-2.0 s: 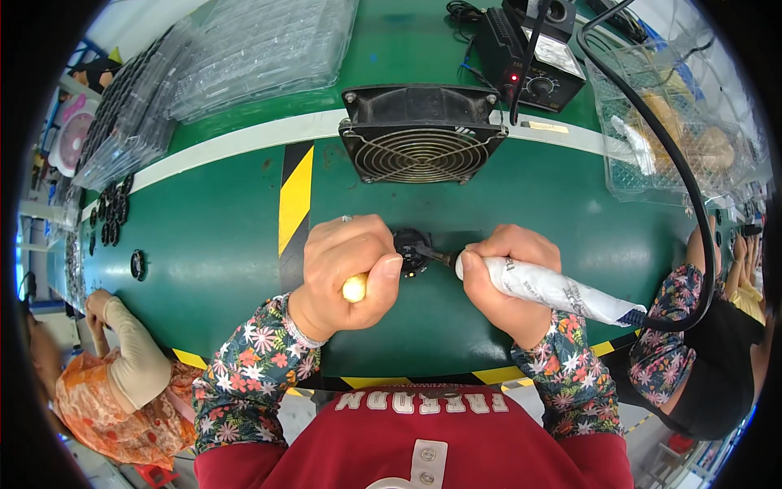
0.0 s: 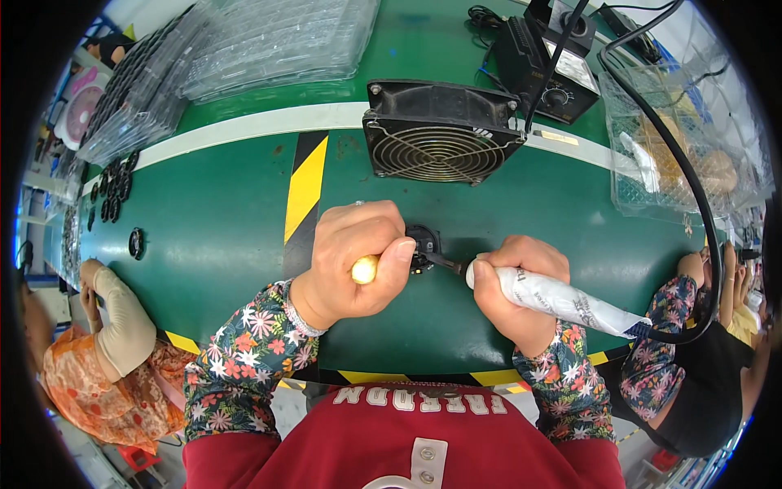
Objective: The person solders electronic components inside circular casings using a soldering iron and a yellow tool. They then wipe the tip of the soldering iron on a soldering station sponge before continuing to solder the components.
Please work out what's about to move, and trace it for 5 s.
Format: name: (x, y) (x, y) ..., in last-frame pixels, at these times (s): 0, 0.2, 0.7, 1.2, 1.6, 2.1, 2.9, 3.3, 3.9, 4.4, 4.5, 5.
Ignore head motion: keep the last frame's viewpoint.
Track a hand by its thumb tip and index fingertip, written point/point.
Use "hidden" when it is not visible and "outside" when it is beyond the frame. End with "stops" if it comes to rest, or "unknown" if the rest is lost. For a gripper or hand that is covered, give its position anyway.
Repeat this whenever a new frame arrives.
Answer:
white-handled soldering iron: (538, 292) (536, 291) (533, 284) (528, 294) (524, 298) (496, 277) (486, 257) (468, 255) (526, 257) (550, 263) (536, 268) (482, 289)
yellow-handled tool: (364, 270) (362, 268) (364, 269) (365, 270) (362, 283) hidden hidden hidden (375, 284) hidden hidden hidden
black circular casing: (419, 248) (419, 248) (419, 248) (419, 248) (419, 248) (405, 227) hidden hidden hidden hidden hidden hidden
right hand: (478, 263)/(496, 270) (479, 263)/(496, 270) (476, 262)/(490, 264) (469, 268)/(488, 275) (468, 270)/(482, 274) (463, 245)/(483, 250) (461, 252)/(482, 241) (426, 261)/(453, 253) (476, 240)/(492, 238) (493, 258)/(503, 260) (474, 269)/(490, 268) (465, 280)/(498, 283)

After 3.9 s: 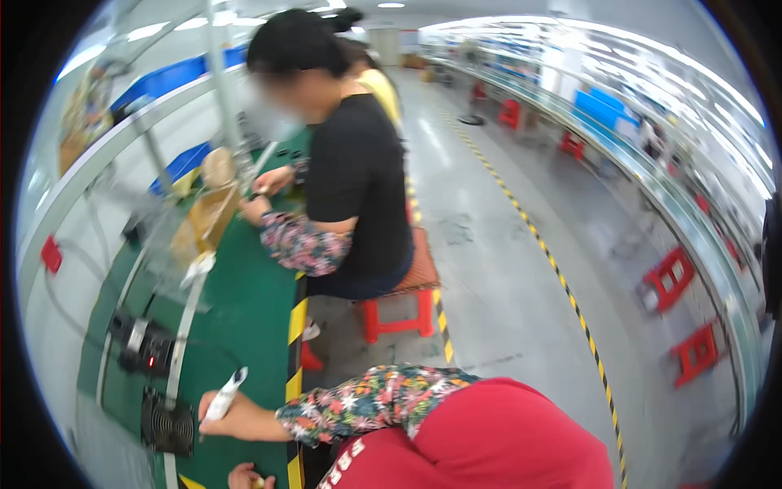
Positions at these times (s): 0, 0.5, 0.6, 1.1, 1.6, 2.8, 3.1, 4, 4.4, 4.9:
white-handled soldering iron: (221, 401) (213, 392) (212, 402) (227, 430) (228, 409) (237, 394) (245, 399) (251, 396) (243, 397) (246, 386)
yellow-handled tool: (258, 483) hidden hidden hidden hidden outside stops
left hand: (276, 482)/(263, 477) outside outside (211, 458)/(238, 451) (218, 404)/(227, 396) (243, 400)/(239, 388) (255, 405)/(244, 391) (258, 404)/(252, 392) (246, 402)/(242, 390) (249, 390)/(247, 378)
right hand: (209, 429)/(210, 420) (204, 425)/(210, 419) (205, 436)/(211, 427) (223, 439)/(220, 423) (226, 397)/(221, 388) (281, 318)/(248, 395) (205, 322)/(190, 379) (198, 347)/(200, 379) (224, 330)/(226, 358) (198, 381)/(207, 405)

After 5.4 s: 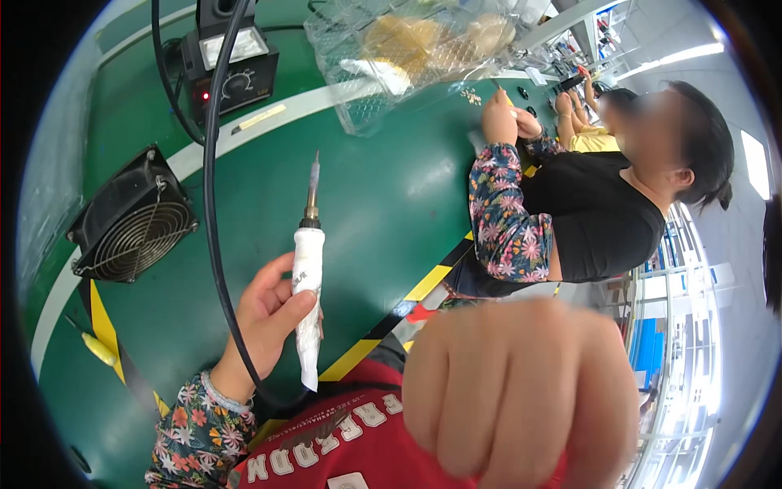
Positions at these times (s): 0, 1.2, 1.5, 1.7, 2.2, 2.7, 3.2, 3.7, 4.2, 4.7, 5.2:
white-handled soldering iron: (308, 271) (268, 257) (261, 219) (265, 177) (258, 159) (247, 166) (238, 177) stops
small thin metal blade: (243, 126) hidden hidden hidden hidden hidden (255, 65) (244, 70) (237, 73) (243, 74) (237, 72)
left hand: (315, 294)/(311, 255) (275, 276)/(276, 242) (272, 240)/(273, 208) (271, 186)/(281, 168) (263, 164)/(277, 145) (247, 169)/(271, 145) (234, 158)/(262, 160) (232, 160)/(262, 161) (227, 161)/(258, 166) (242, 158)/(259, 164) (248, 161)/(253, 162)
right hand: (600, 457)/(552, 479) (275, 144)/(266, 121) (269, 149)/(265, 142) (259, 155)/(259, 151) (262, 161)/(259, 150) (273, 155)/(265, 147) (283, 64)/(281, 60) (266, 74)/(267, 69) (261, 73)/(264, 74) (266, 76)/(274, 77) (263, 74)/(268, 72)

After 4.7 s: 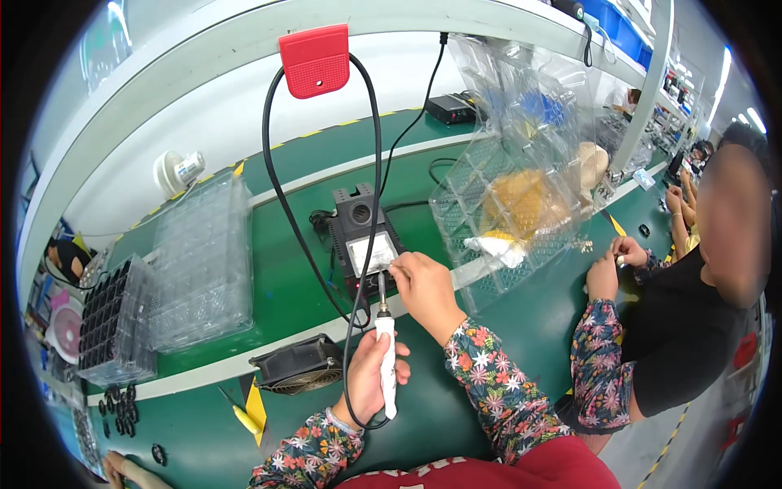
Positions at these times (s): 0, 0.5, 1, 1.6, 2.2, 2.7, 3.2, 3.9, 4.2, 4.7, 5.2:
left hand: (386, 333)/(399, 335) (390, 336)/(394, 334) (381, 335)/(405, 329) (387, 335)/(394, 333) (386, 335)/(401, 330) (365, 333)/(380, 338) (374, 334)/(394, 338) (369, 328)/(391, 336) (367, 327)/(393, 333) (373, 329)/(389, 335) (374, 328)/(400, 336)
right hand: (400, 270)/(406, 270) (398, 269)/(401, 267) (398, 266)/(404, 266) (396, 265)/(402, 266) (395, 265)/(403, 269) (381, 266)/(390, 267) (397, 264)/(402, 267) (391, 266)/(401, 269) (394, 264)/(401, 266) (388, 269)/(396, 271) (397, 265)/(405, 268)

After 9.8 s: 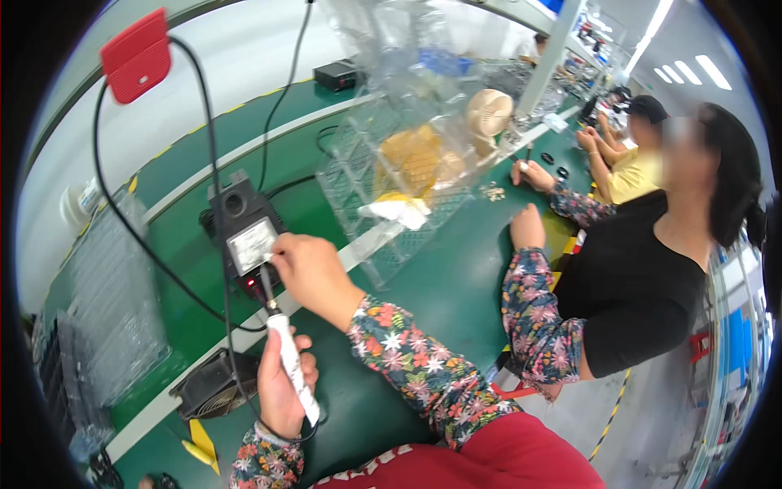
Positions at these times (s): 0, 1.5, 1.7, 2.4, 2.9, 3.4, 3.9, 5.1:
white-handled soldering iron: (287, 346) (294, 342) (293, 343) (306, 358) (300, 350) (294, 343) stops
small thin metal blade: (265, 258) (274, 258) (273, 258) (290, 254) (276, 256) stops
left hand: (275, 330)/(297, 331) (282, 327)/(312, 327) (280, 328)/(310, 327) (316, 362)/(325, 346) unknown

